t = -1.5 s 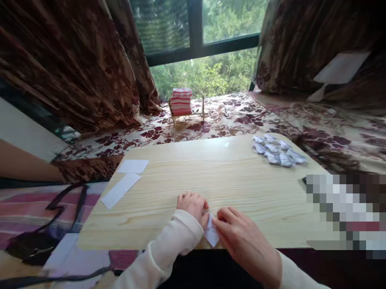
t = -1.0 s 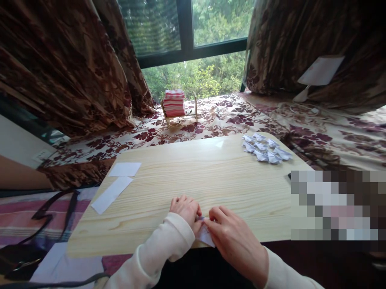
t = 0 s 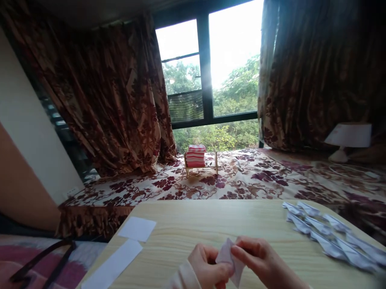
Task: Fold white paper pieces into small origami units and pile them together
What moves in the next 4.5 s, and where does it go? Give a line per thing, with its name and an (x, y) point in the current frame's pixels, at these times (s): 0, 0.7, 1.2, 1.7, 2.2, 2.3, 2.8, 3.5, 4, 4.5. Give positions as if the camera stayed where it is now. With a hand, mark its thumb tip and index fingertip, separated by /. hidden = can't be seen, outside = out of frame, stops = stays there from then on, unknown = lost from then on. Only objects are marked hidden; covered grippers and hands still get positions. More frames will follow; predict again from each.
folded white paper square: (230, 259) (223, 256) (227, 267) (221, 255) (220, 255) (219, 256) (220, 256) (224, 261) stops
left hand: (231, 268)/(230, 280) (232, 263)/(228, 277) (233, 260)/(234, 271) (219, 243)/(222, 246) (218, 242)/(220, 248) (218, 242)/(220, 248) (221, 245)/(224, 252) (225, 251)/(230, 262) (228, 255)/(234, 262) (227, 259)/(231, 268)
right hand: (228, 250)/(235, 268) (234, 250)/(229, 244) (234, 255)/(230, 258) (230, 267)/(226, 247) (232, 262)/(225, 245) (231, 261)/(225, 246) (231, 258)/(226, 257) (230, 254)/(232, 262) (231, 254)/(232, 261) (228, 252)/(229, 256)

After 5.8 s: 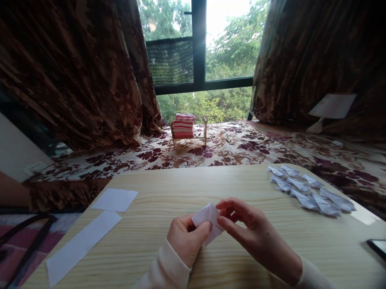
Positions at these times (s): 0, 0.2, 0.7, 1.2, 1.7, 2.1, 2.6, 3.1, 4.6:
folded white paper square: (209, 223) (211, 225) (210, 227) (206, 225) (206, 224) (205, 227) (207, 230) (211, 233) (214, 230)
left hand: (214, 224)/(218, 225) (214, 227)/(219, 230) (214, 228)/(219, 232) (213, 225)/(215, 231) (215, 221)/(216, 226) (212, 219)/(214, 227) (214, 223)/(219, 235) (217, 224)/(221, 237) (217, 223)/(220, 227)
right hand: (217, 218)/(215, 214) (219, 218)/(216, 218) (223, 223)/(217, 229) (221, 224)/(215, 232) (223, 223)/(210, 228) (224, 223)/(211, 225) (217, 224)/(217, 230) (217, 223)/(223, 235) (227, 199)/(224, 225)

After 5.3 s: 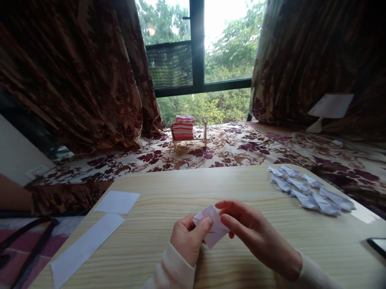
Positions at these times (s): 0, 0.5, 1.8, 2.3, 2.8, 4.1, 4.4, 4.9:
folded white paper square: (211, 226) (218, 234) (213, 228) (211, 229) (211, 227) (213, 229) (216, 230) (214, 228)
left hand: (213, 218)/(215, 220) (225, 228)/(224, 231) (225, 233)/(225, 240) (217, 232)/(218, 244) (218, 230)/(220, 238) (217, 224)/(221, 245) (217, 225)/(221, 249) (216, 224)/(219, 232)
right hand: (219, 218)/(214, 214) (220, 216)/(218, 216) (219, 222)/(220, 229) (223, 224)/(218, 230) (224, 225)/(217, 231) (219, 226)/(222, 234) (222, 219)/(231, 239) (221, 218)/(222, 227)

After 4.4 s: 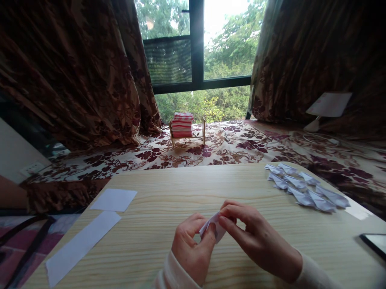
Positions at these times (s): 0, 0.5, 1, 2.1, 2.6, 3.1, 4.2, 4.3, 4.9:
folded white paper square: (213, 227) (211, 225) (205, 217) (206, 220) (210, 225) stops
left hand: (214, 222)/(218, 246) (213, 222)/(216, 229) (205, 209)/(209, 216) (204, 212)/(208, 222) (212, 217)/(216, 220) (212, 220)/(216, 230) (213, 221)/(217, 225) (214, 222)/(218, 227) (214, 225)/(219, 228)
right hand: (219, 217)/(227, 237) (218, 216)/(219, 224) (215, 222)/(212, 202) (216, 220)/(211, 222) (218, 218)/(218, 227) (218, 218)/(218, 227) (215, 217)/(219, 231) (215, 215)/(220, 229) (220, 219)/(216, 217)

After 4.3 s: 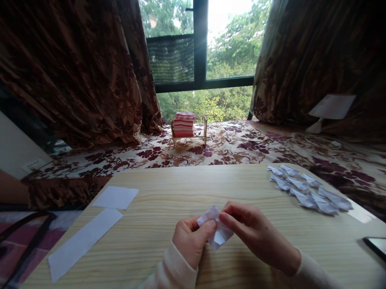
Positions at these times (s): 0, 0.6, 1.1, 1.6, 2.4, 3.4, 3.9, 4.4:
folded white paper square: (215, 227) (213, 227) (214, 228) (213, 230) (215, 231) (223, 233) (216, 224) (211, 226)
left hand: (217, 221)/(221, 226) (217, 224)/(222, 227) (224, 225)/(227, 225) (220, 227)/(223, 233) (220, 228)/(224, 237) (224, 228)/(228, 243) (217, 214)/(222, 217) (219, 219)/(221, 220)
right hand: (218, 215)/(223, 228) (224, 218)/(220, 216) (221, 217)/(223, 228) (217, 219)/(221, 230) (220, 211)/(231, 234) (217, 210)/(225, 228) (219, 210)/(218, 224) (219, 221)/(218, 228)

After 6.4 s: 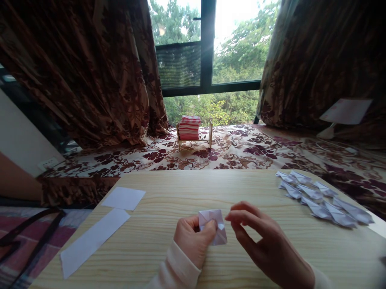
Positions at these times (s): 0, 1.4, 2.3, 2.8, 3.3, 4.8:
folded white paper square: (212, 227) (212, 223) (218, 226) (211, 221) (213, 224) (215, 218)
left hand: (217, 221)/(221, 228) (220, 222)/(223, 230) (219, 222)/(224, 239) (213, 214)/(216, 227) (216, 217)/(219, 232) (215, 212)/(220, 220)
right hand: (234, 222)/(225, 223) (220, 222)/(225, 239) (229, 235)/(229, 242) (232, 226)/(229, 222) (228, 233)/(222, 238) (224, 219)/(229, 238)

